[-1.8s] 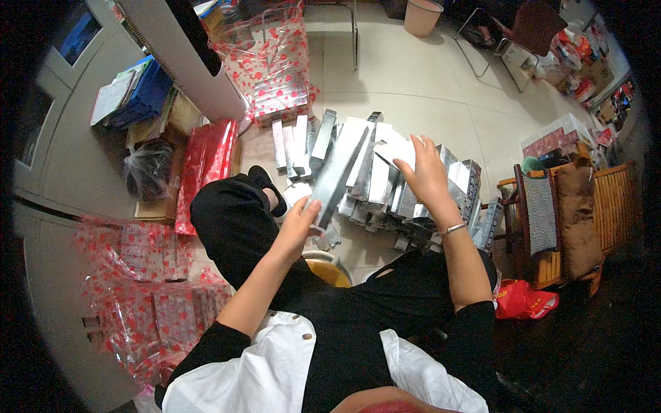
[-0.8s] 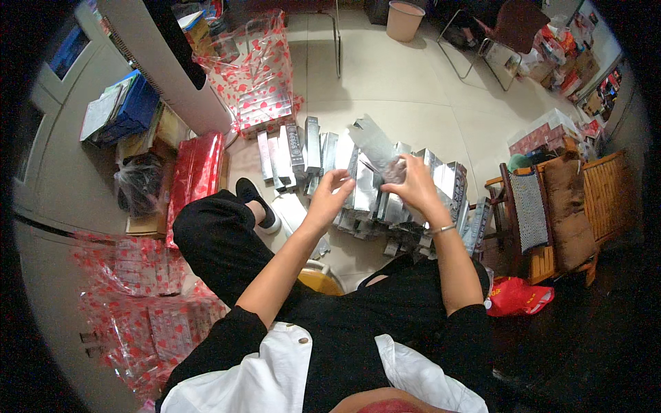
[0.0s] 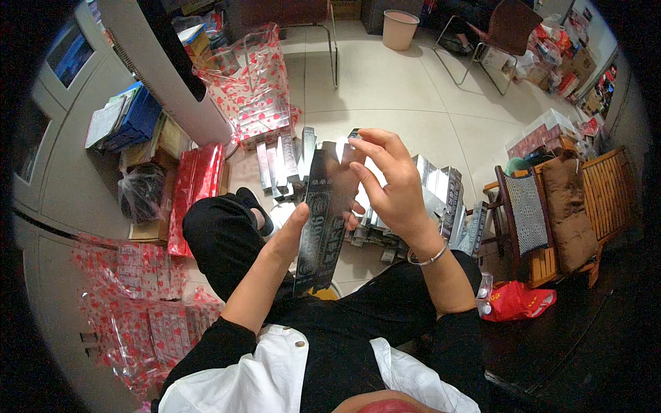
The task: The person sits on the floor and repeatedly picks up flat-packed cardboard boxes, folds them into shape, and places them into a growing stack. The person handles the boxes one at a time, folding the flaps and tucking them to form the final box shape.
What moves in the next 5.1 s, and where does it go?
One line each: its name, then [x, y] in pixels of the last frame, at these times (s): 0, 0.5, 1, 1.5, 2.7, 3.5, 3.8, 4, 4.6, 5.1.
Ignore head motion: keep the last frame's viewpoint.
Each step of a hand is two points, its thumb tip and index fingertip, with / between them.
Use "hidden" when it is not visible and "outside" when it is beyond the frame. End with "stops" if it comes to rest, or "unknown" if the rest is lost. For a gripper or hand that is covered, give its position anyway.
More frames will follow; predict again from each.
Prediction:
long silver cardboard box: [324, 219] [328, 215] [349, 195] [396, 158] [327, 198] [317, 202] [302, 206] [300, 218] [301, 217] [298, 222]
left hand: [298, 201]/[351, 196] [314, 230]/[348, 199] [352, 186]/[353, 183] [371, 231]/[343, 174] [297, 216]/[308, 203] [301, 192]/[312, 192] [278, 191]/[298, 183] [277, 192]/[300, 182] [282, 201]/[302, 181] [284, 224]/[284, 199]
right hand: [355, 169]/[357, 145] [354, 206]/[358, 195] [362, 142]/[361, 177] [426, 119]/[407, 127] [313, 236]/[314, 185] [319, 223]/[312, 205] [313, 229]/[304, 212] [318, 232]/[305, 215] [318, 239]/[308, 224] [329, 202]/[340, 178]

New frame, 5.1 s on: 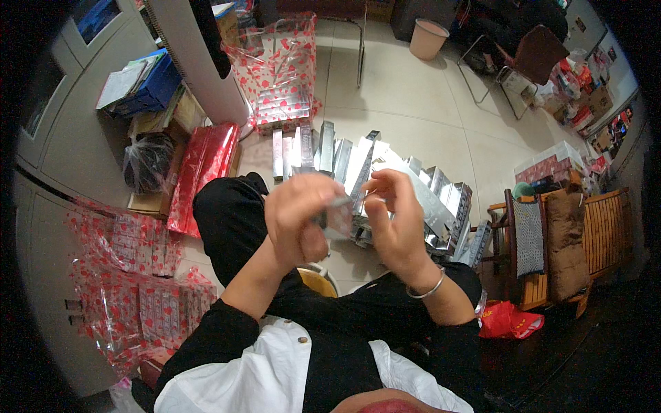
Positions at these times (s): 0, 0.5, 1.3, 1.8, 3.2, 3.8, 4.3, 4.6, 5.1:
long silver cardboard box: [339, 218] [369, 177] [350, 193] [343, 203] [346, 195] [325, 134] [333, 146] stops
long silver cardboard box: [419, 194] [419, 194] [419, 194] [419, 194] [419, 194] [419, 194] [409, 180] [417, 181] [418, 185]
left hand: [323, 217]/[329, 193] [333, 163]/[325, 119] [329, 167]/[338, 156] [327, 184]/[341, 175] [339, 198]/[340, 153] [320, 165]/[308, 155] [353, 195]/[350, 189] [366, 199]/[367, 195] [369, 201]/[373, 200]
right hand: [368, 201]/[373, 179] [346, 211]/[358, 166] [337, 211]/[369, 164] [348, 217]/[344, 200] [340, 218]/[353, 174] [400, 202]/[415, 177] [401, 207]/[420, 182] [405, 204]/[414, 198] [398, 204]/[405, 199]

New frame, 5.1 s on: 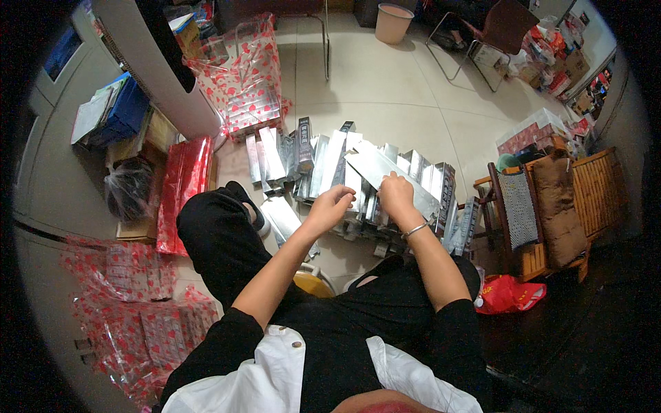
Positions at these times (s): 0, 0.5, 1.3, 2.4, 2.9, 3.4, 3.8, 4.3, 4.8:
long silver cardboard box: [390, 178] [387, 178] [359, 228] [447, 229] [486, 229] [421, 231] [370, 204] [337, 212] [335, 221]
left hand: [350, 195]/[353, 193] [351, 201]/[356, 199] [311, 193]/[364, 187] [370, 209]/[369, 206] [375, 254]/[373, 209] [362, 254]/[367, 211] [324, 229]/[341, 157] [330, 198]/[329, 165] [313, 194]/[327, 188]
right hand: [381, 193]/[387, 188] [384, 185]/[389, 182] [371, 151]/[373, 128] [405, 125]/[388, 155] [403, 140]/[390, 121] [374, 210]/[346, 145] [328, 228]/[341, 153] [318, 227]/[332, 161] [331, 231]/[328, 203]

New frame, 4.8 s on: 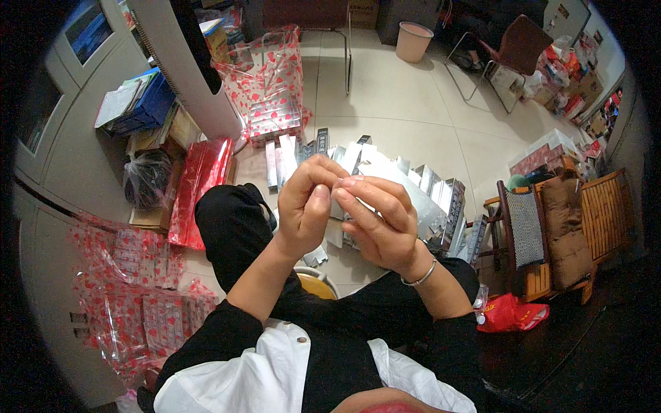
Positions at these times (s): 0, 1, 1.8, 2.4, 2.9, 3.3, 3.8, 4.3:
long silver cardboard box: [340, 204] [329, 211] [342, 185] [330, 193] [331, 201] [322, 206] stops
left hand: [324, 188]/[337, 184] [311, 196]/[329, 184] [378, 289]/[388, 279] [307, 203]/[330, 179] [306, 184]/[314, 174] [308, 190]/[321, 175] [303, 192]/[317, 181] [309, 198]/[320, 184]
right hand: [337, 223]/[337, 195] [338, 235]/[335, 218] [350, 180]/[331, 189] [324, 227]/[334, 181] [319, 229]/[346, 171] [330, 224]/[325, 203] [335, 231]/[326, 211] [339, 233]/[329, 213]

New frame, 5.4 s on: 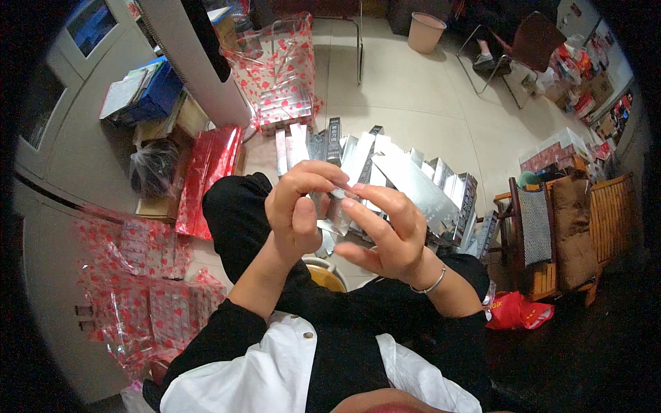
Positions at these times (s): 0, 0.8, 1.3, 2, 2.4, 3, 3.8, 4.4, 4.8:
long silver cardboard box: [337, 211] [344, 204] [339, 210] [342, 211] [354, 198] [343, 184] [352, 208] [359, 208] [362, 209]
left hand: [310, 196]/[327, 183] [323, 198]/[338, 186] [303, 210]/[333, 180] [307, 215]/[329, 173] [339, 223]/[335, 160] [241, 183]/[275, 93] [375, 225]/[362, 178] [377, 240]/[355, 172] [364, 250]/[353, 165]
right hand: [335, 242]/[347, 204] [345, 232]/[356, 197] [345, 234]/[351, 199] [343, 240]/[361, 192] [354, 229]/[383, 171] [350, 208]/[341, 194] [369, 221]/[371, 184] [366, 243]/[380, 185] [356, 251]/[381, 179]

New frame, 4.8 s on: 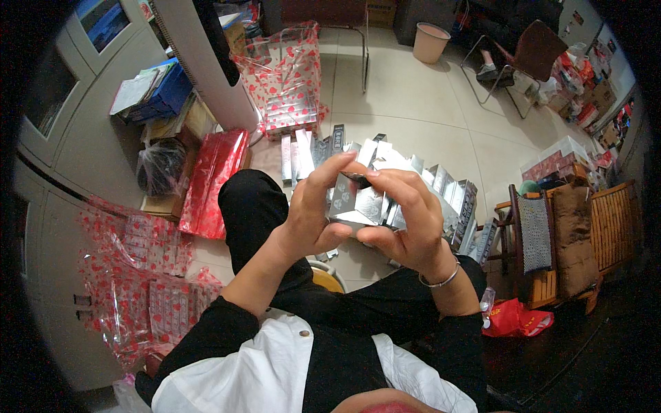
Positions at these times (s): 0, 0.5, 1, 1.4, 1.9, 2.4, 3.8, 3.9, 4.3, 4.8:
long silver cardboard box: [356, 200] [352, 208] [354, 205] [354, 202] [348, 214] [359, 216] [352, 213] [352, 212] [354, 213] [347, 209]
left hand: [358, 239]/[349, 160] [359, 242]/[350, 196] [358, 243]/[350, 190] [331, 209]/[352, 163] [332, 193]/[344, 181] [361, 256]/[353, 170] [354, 247]/[343, 211] [352, 244]/[345, 209] [354, 231]/[344, 212] [347, 225]/[338, 201]
right hand: [350, 241]/[374, 173] [349, 247]/[373, 188] [351, 245]/[369, 180] [354, 232]/[371, 176] [350, 241]/[364, 198] [354, 231]/[377, 181] [353, 241]/[357, 196] [352, 243]/[357, 197] [353, 245]/[362, 202] [355, 239]/[354, 213]

